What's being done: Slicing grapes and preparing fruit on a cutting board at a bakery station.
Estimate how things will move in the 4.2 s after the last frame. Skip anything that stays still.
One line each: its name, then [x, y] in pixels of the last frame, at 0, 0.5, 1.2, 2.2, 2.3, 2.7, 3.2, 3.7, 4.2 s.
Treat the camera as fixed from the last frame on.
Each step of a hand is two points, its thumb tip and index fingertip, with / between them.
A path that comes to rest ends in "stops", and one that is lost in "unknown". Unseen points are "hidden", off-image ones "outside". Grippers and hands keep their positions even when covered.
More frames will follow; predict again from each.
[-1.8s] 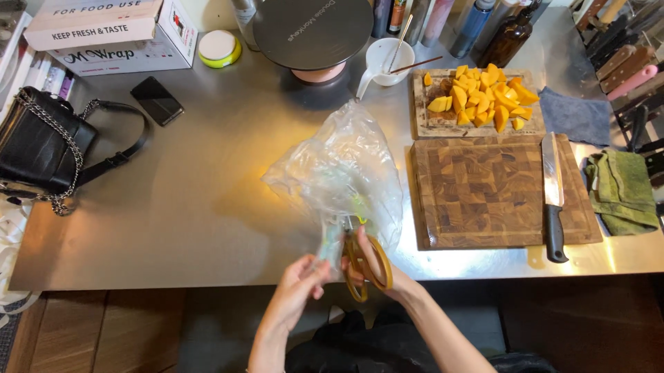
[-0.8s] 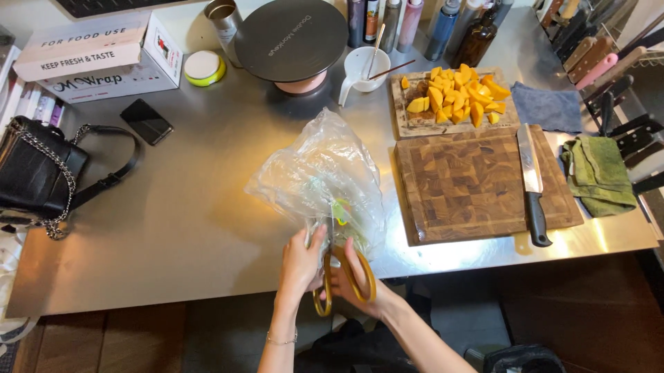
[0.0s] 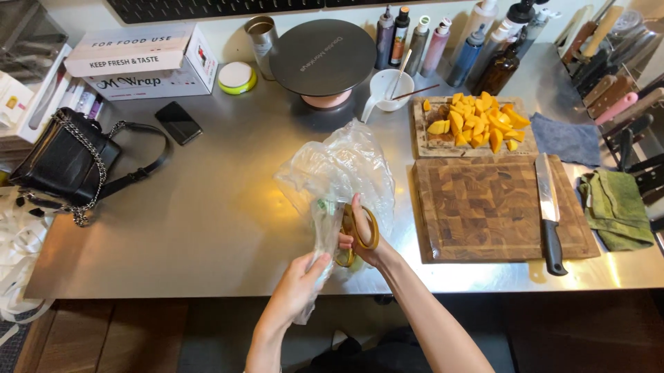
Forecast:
gold-handled scissors: [354, 227] [347, 215] [334, 229] [413, 280] [406, 236] [382, 195] stops
clear plastic bag of grapes: [340, 181] [336, 175] [317, 182] [305, 193] [305, 193] [305, 193] [305, 193] [305, 193] [291, 174]
printed clear plastic wrapper piece: [322, 249] [292, 215] [277, 211] [139, 172] [173, 183] [372, 204] outside outside hidden
left hand: [325, 258]/[334, 267] [282, 211]/[279, 237] [270, 219]/[282, 217] [131, 229]/[113, 213] [186, 219]/[163, 204] [369, 272]/[376, 253] outside [411, 341]/[411, 340] [278, 195]/[281, 188]
right hand: [357, 191]/[335, 226] [367, 173]/[328, 202] [347, 191]/[309, 224] [399, 284]/[395, 266] [394, 248]/[402, 239] [420, 262]/[406, 257] outside outside [322, 249]/[318, 230]

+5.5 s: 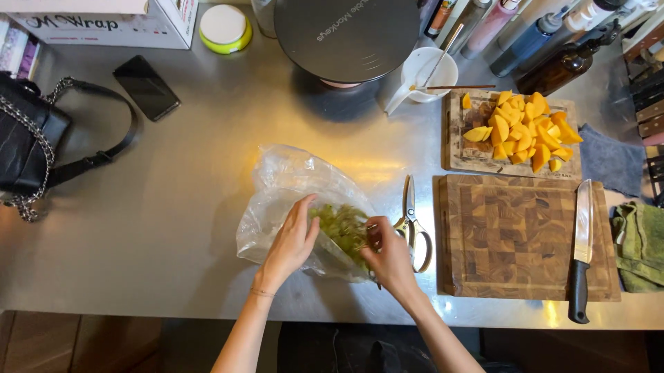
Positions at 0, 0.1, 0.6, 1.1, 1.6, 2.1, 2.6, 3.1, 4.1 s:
clear plastic bag of grapes: [301, 216] [300, 217] [312, 218] [318, 221] [307, 221] stops
black-handled knife: [581, 252] [581, 252] [581, 252] [581, 252] [581, 252] [575, 249] [508, 279] [501, 265] [511, 289]
green grape bunch on stem: [344, 228] [347, 227] [409, 209] [386, 179] [399, 176] stops
green grape: hidden hidden hidden hidden hidden [533, 262] [533, 257] [522, 258] [517, 256]
left hand: [315, 222]/[316, 194] [320, 231]/[317, 199] [326, 256]/[334, 243] [336, 263]/[347, 238] [337, 242]/[337, 225] [505, 269]/[500, 252] [501, 263]/[505, 248] [496, 261]/[499, 248] [482, 261]/[486, 250]
right hand: [362, 251]/[366, 226] [367, 243]/[377, 224] [421, 226]/[435, 198] [401, 191]/[404, 171] [487, 241]/[502, 224] [572, 301]/[573, 299] [542, 333]/[539, 338] [529, 316]/[530, 322] [540, 342]/[544, 349]

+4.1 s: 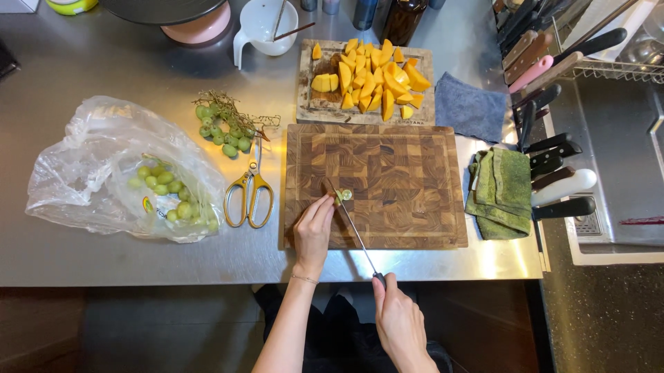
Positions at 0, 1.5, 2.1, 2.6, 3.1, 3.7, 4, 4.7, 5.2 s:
black-handled knife: [357, 234] [468, 249] [566, 241] [377, 187] [355, 193] [376, 219] [384, 227] [378, 224] [367, 231]
green grape: [343, 195] [314, 137] stops
green grape: hidden hidden hidden hidden hidden [236, 152] [272, 158] [356, 194] [352, 194]
left hand: [332, 209]/[332, 197] [355, 212]/[355, 200] [429, 336]/[431, 321] [227, 159]/[215, 153] [256, 144]/[249, 136] [231, 148]/[244, 138] [259, 159]/[281, 145] [353, 206]/[356, 191] [345, 208]/[348, 196]
right hand: [375, 281]/[386, 290] [454, 299]/[461, 297] [553, 306]/[547, 300] [385, 236]/[380, 241] [359, 245]/[357, 250] [379, 267]/[374, 277] [389, 276]/[379, 283] [386, 275]/[387, 284] [378, 279]/[388, 284]

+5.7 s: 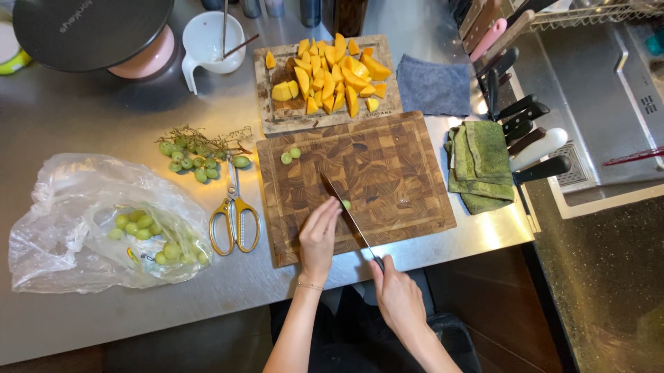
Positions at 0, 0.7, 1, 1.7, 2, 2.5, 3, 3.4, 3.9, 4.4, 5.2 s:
black-handled knife: [354, 223] [391, 221] [382, 233] [376, 234] [371, 227] [373, 234] [381, 230] [448, 262] [530, 305] [560, 259] [587, 299]
green grape: [344, 205] [359, 228] [363, 223] [369, 217] [369, 218] [374, 233] [370, 200] [366, 171] stops
green grape half: hidden [319, 201] [319, 201] [319, 201] [319, 201] [319, 201] [319, 201] hidden hidden hidden [505, 322]
left hand: [337, 215]/[337, 202] [360, 217]/[356, 201] [360, 218]/[356, 205] [356, 216]/[357, 205] [355, 216]/[356, 206] [351, 216]/[350, 204] [377, 213]/[372, 202] [356, 203]/[352, 187] [363, 169]/[362, 165] [322, 202]/[320, 191] [517, 345]/[520, 322]
right hand: [372, 265]/[386, 270] [408, 265]/[406, 280] [399, 278]/[407, 287] [396, 280]/[404, 288] [389, 272]/[400, 279] [391, 275]/[404, 282] [398, 265]/[419, 266] [450, 314]/[467, 306] [508, 342]/[504, 341] [538, 316]/[526, 313] [575, 360]/[543, 341]

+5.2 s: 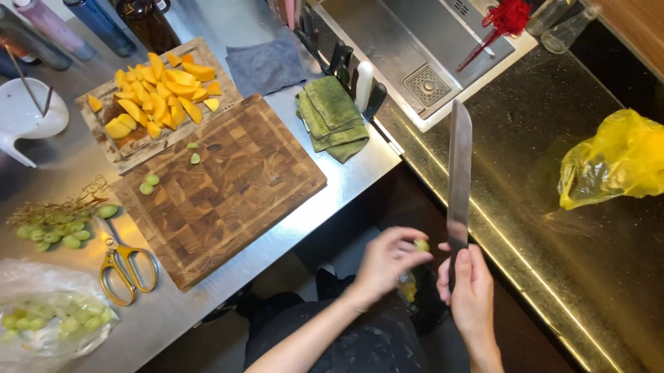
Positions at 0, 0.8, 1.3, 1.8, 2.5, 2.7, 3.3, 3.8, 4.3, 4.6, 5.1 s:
black-handled knife: [458, 197] [350, 196] [297, 212] [284, 224] [263, 210] [277, 219] [278, 226] [308, 219] [396, 210] [460, 187] [348, 181]
green grape half: [421, 246] [301, 214] [249, 203] [243, 206] [238, 202] [237, 203] [230, 212] [202, 206] [193, 177] stops
left hand: [424, 260]/[422, 240] [308, 228]/[297, 208] [259, 207]/[249, 192] [256, 211]/[250, 204] [252, 208]/[250, 203] [250, 209]/[244, 206] [246, 213]/[233, 198] [235, 201]/[228, 183] [323, 207]/[323, 199] [394, 263]/[394, 239] [224, 177]/[211, 158]
right hand: [463, 251]/[442, 247] [375, 250]/[359, 255] [332, 252]/[335, 255] [314, 254]/[326, 253] [292, 239]/[309, 239] [307, 248]/[324, 247] [306, 254]/[320, 260] [333, 263]/[329, 266] [406, 261]/[393, 264] [465, 248]/[446, 247] [376, 231]/[362, 235]

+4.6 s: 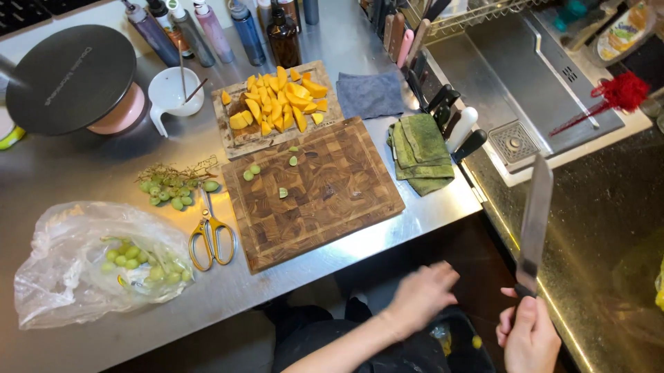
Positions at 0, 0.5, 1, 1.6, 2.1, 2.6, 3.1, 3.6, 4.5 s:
black-handled knife: [533, 233] [414, 202] [349, 187] [348, 202] [348, 222] [346, 229] [344, 226] [335, 225] [337, 189]
green grape: [211, 185] [211, 185] [213, 182] [214, 179] [311, 205] [315, 206] [314, 207] [318, 211] [317, 171]
left hand: [445, 295]/[449, 270] [296, 174]/[289, 155] [230, 191]/[229, 171] [220, 180]/[226, 180] [319, 215]/[313, 202] [319, 216]/[316, 205] [319, 217]/[314, 205] [319, 220]/[315, 209] [309, 175]/[305, 167]
right hand: [528, 298]/[504, 292] [433, 257]/[417, 258] [367, 237]/[356, 242] [364, 249]/[353, 257] [375, 263]/[377, 270] [374, 263]/[385, 269] [372, 258]/[382, 271] [363, 259]/[376, 267] [360, 215]/[379, 212]

